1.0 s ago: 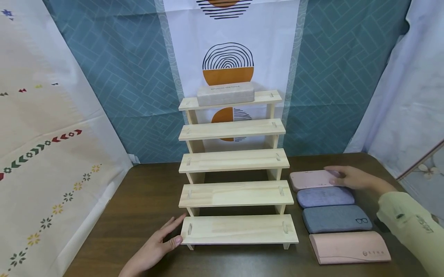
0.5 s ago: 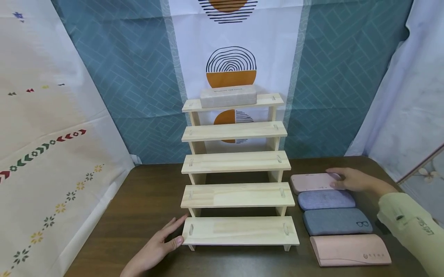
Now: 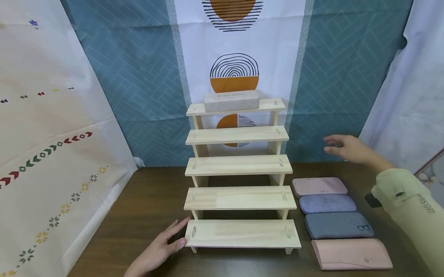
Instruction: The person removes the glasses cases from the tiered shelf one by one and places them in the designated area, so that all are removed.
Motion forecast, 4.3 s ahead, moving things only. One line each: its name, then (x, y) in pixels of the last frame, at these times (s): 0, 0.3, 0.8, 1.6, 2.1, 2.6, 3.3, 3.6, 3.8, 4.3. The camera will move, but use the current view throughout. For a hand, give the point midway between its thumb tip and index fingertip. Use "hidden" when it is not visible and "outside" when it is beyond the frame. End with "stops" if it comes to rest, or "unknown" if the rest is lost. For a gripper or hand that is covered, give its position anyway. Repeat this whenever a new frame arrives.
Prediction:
light gray rectangular glasses case: (232, 102) (232, 102) (232, 102) (232, 101) (239, 98) (256, 97) (284, 98) (292, 100) (298, 100) (314, 105)
right hand: (322, 145) (308, 118) (280, 93) (246, 103) (254, 92) (269, 90) (299, 93) (306, 96) (313, 97) (329, 106)

